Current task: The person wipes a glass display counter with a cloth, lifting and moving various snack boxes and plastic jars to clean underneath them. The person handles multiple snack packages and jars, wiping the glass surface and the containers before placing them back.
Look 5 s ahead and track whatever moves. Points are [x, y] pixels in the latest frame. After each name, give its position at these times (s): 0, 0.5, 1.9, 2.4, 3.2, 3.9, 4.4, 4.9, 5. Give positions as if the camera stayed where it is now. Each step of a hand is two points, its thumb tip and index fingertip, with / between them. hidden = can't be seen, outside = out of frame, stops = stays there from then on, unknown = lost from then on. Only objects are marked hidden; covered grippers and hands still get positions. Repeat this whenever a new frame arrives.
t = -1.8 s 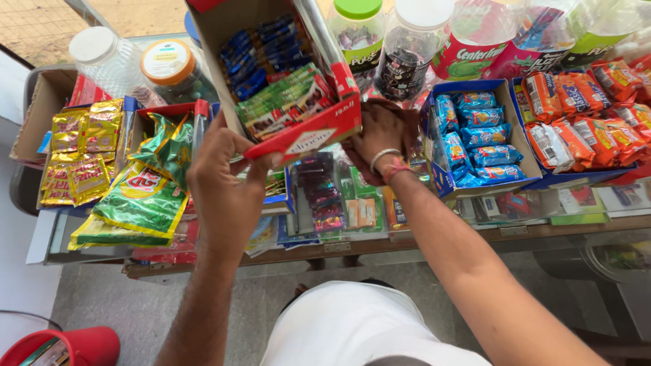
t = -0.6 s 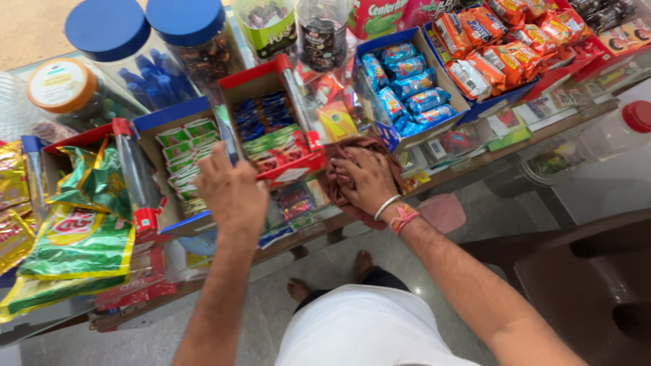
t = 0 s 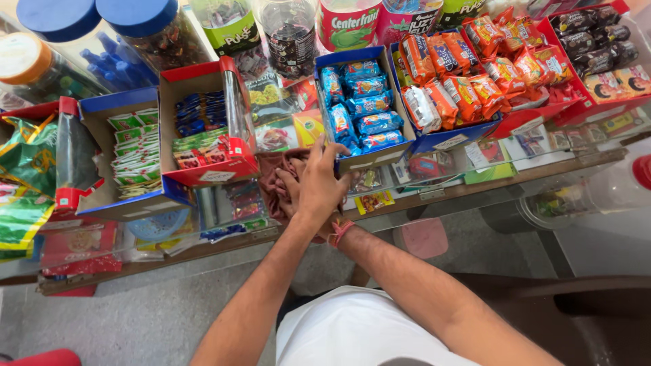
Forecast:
reddish-brown cloth: [280, 185] [282, 187] [350, 97] [391, 133] [376, 180] [374, 179] [372, 179] [407, 177] [427, 156]
blue box of blue biscuit packets: [363, 107] [364, 105] [244, 51] [309, 113] [293, 124] [338, 128] stops
blue box of orange biscuit packets: [446, 86] [446, 86] [446, 86] [446, 86] [446, 86] [446, 86] [450, 93] [467, 45] [450, 31]
left hand: [355, 173]/[343, 149] [359, 159]/[337, 145] [241, 138]/[199, 146] [303, 171]/[275, 176] [285, 181]/[273, 167] [461, 157]/[454, 126] [437, 151]/[429, 143] [448, 124]/[436, 111] [439, 107]/[430, 86]
right hand: [282, 200]/[280, 167] [283, 195]/[282, 165] [318, 106]/[321, 88] [356, 137]/[358, 116] [365, 194]/[367, 175] [375, 190]/[377, 171] [378, 186]/[379, 177] [386, 179]/[388, 165] [405, 156]/[407, 136]

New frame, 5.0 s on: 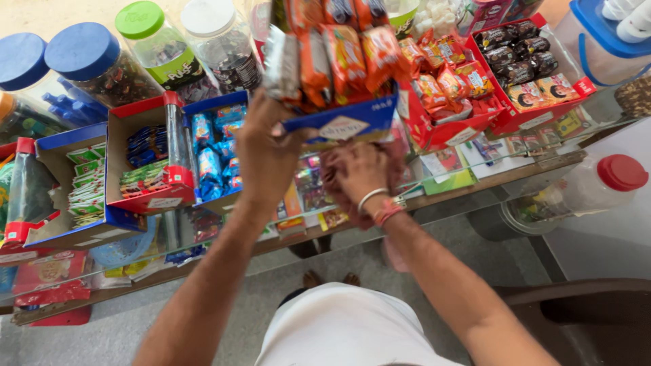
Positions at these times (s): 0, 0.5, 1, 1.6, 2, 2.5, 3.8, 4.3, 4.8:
reddish-brown cloth: [358, 173] [310, 132] [358, 119] [375, 183] [391, 181] [396, 185] [384, 179] [407, 188] [385, 175]
blue box of orange biscuit packets: [334, 63] [190, 46] [219, 66] [309, 106] [316, 122] [344, 121] stops
left hand: [312, 132]/[293, 115] [195, 110]/[161, 116] [220, 136]/[191, 136] [300, 158]/[284, 158] [308, 175]/[297, 175] [319, 185]/[296, 167] [451, 144]/[437, 127] [443, 145]/[431, 127] [448, 144]/[430, 132]
right hand: [338, 174]/[339, 155] [277, 144]/[276, 125] [337, 124]/[342, 107] [354, 189]/[355, 170] [378, 187]/[377, 169] [384, 192]/[381, 174] [389, 188]/[393, 163] [389, 193]/[393, 170] [390, 194]/[393, 174]

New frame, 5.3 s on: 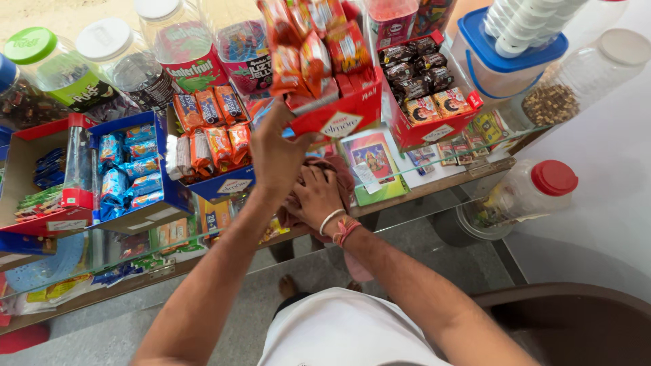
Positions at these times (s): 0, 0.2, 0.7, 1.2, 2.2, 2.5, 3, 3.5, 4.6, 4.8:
reddish-brown cloth: [328, 178] [315, 176] [286, 129] [350, 102] [358, 167] [357, 167] [357, 169] [346, 164] [370, 129] [356, 110]
red box of orange snack packets: [323, 63] [277, 49] [200, 32] [227, 56] [287, 128] [276, 129] [259, 133] stops
red box of dark biscuit packets: [427, 91] [427, 91] [427, 91] [427, 91] [427, 91] [427, 91] [427, 91] [410, 83] [302, 6] [290, 6]
left hand: [318, 132]/[292, 117] [269, 104]/[228, 79] [177, 83]/[131, 76] [205, 127]/[174, 95] [287, 176]/[269, 176] [279, 175]/[262, 173] [297, 169]/[283, 162] [408, 136]/[396, 117] [307, 72]/[284, 74] [300, 70]/[278, 77]
right hand: [288, 204]/[290, 183] [298, 178]/[293, 164] [254, 141]/[252, 129] [325, 109]/[328, 87] [340, 178]/[338, 155] [339, 179]/[335, 155] [340, 181]/[337, 158] [349, 169]/[344, 151] [343, 133]/[344, 112] [323, 115]/[317, 101]

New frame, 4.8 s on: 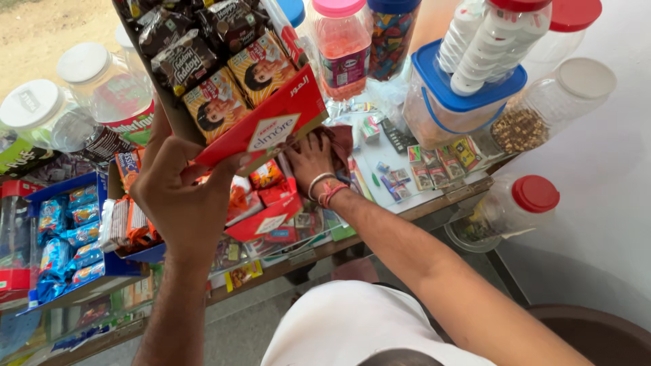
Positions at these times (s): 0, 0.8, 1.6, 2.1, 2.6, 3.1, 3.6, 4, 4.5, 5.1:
reddish-brown cloth: [328, 150] [363, 188] [416, 192] [413, 192] [433, 194] [484, 236] [494, 244] [520, 244] [493, 199] [578, 175]
red box of dark biscuit packets: [224, 76] [292, 118] [331, 151] [330, 149] [356, 147] stops
left hand: [237, 149]/[208, 162] [289, 194]/[272, 198] [321, 205]/[313, 198] [316, 202]/[304, 193] [373, 212]/[363, 204] [458, 214]/[448, 187] [455, 242]/[453, 234] [438, 236]/[432, 210] [455, 166]/[475, 171] [505, 53]/[467, 10]
right hand: [292, 157]/[285, 141] [319, 196]/[329, 181] [386, 197]/[389, 174] [385, 197]/[386, 175] [412, 198]/[411, 180] [490, 218]/[473, 213] [540, 229]/[542, 246] [608, 206]/[598, 212] [561, 213]/[560, 200] [606, 162]/[621, 148]

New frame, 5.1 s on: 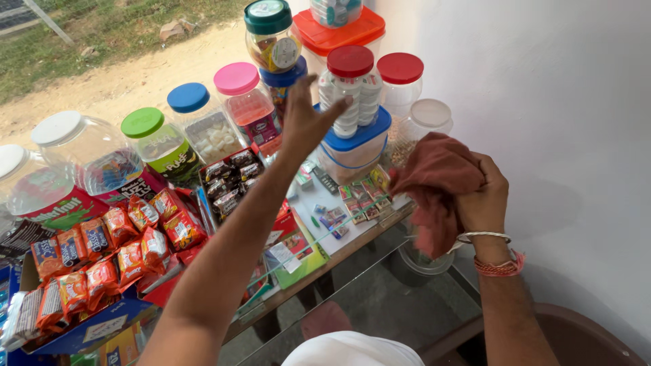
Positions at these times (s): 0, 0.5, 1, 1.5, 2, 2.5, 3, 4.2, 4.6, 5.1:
reddish-brown cloth: [435, 185] [421, 125] [334, 120] [289, 134] [290, 136] [287, 168] [284, 151] [322, 124] [267, 150] [282, 169]
red-lidded jar of white tubs: [349, 91] [332, 92] [314, 113] [294, 139] [271, 169] [260, 165] [260, 169] [285, 156] [235, 125] [252, 130]
left hand: [348, 105]/[316, 80] [353, 86]/[313, 49] [349, 168]/[318, 116] [317, 175]/[290, 130] [302, 178]/[263, 127] [278, 158]/[241, 121] [257, 164]/[249, 118] [273, 151]/[262, 102] [237, 119]/[224, 88] [255, 137]/[236, 104]
right hand: [447, 171]/[457, 157] [427, 120]/[430, 94] [321, 135]/[317, 102] [291, 160]/[279, 142] [291, 186]/[267, 162] [264, 218]/[288, 170] [296, 151]/[290, 127] [286, 66]/[262, 77] [261, 172]/[273, 130] [285, 163]/[291, 125]

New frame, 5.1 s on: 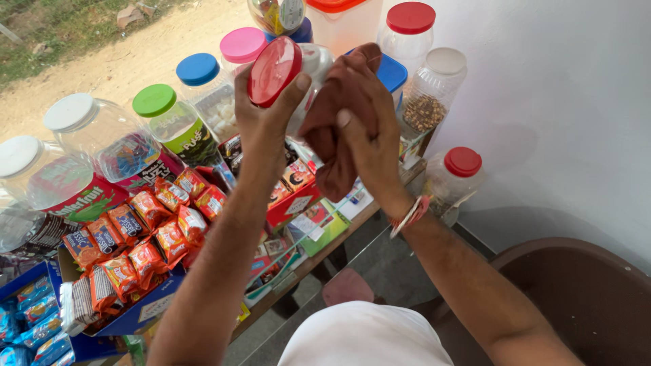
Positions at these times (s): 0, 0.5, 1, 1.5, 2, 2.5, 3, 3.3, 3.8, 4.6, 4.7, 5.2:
reddish-brown cloth: [338, 117] [389, 86] [336, 169] [341, 183] [352, 154] [323, 168] [316, 165] [314, 166] [312, 168] [316, 169] [318, 170] [348, 172]
red-lidded jar of white tubs: [293, 83] [325, 112] [290, 92] [279, 101] [202, 156] [162, 159] [190, 153] [174, 137] [196, 131] [237, 120] [239, 119] [227, 127]
left hand: [303, 87]/[271, 58] [291, 93]/[290, 44] [309, 86]/[241, 46] [302, 99]/[237, 72] [207, 133]/[151, 136] [160, 134]/[100, 141] [197, 127]/[138, 140] [176, 109]/[118, 127] [199, 105]/[144, 114] [259, 101]/[195, 93] [262, 103]/[195, 91] [321, 122]/[285, 95]
right hand: [343, 109]/[346, 69] [350, 49]/[316, 35] [303, 126]/[295, 99] [316, 152]/[300, 135] [358, 126]/[349, 127] [323, 144]/[316, 119] [305, 150]/[299, 124] [306, 153]/[296, 127] [302, 153]/[291, 128] [306, 148]/[301, 129] [310, 148]/[305, 128] [349, 148]/[347, 131]

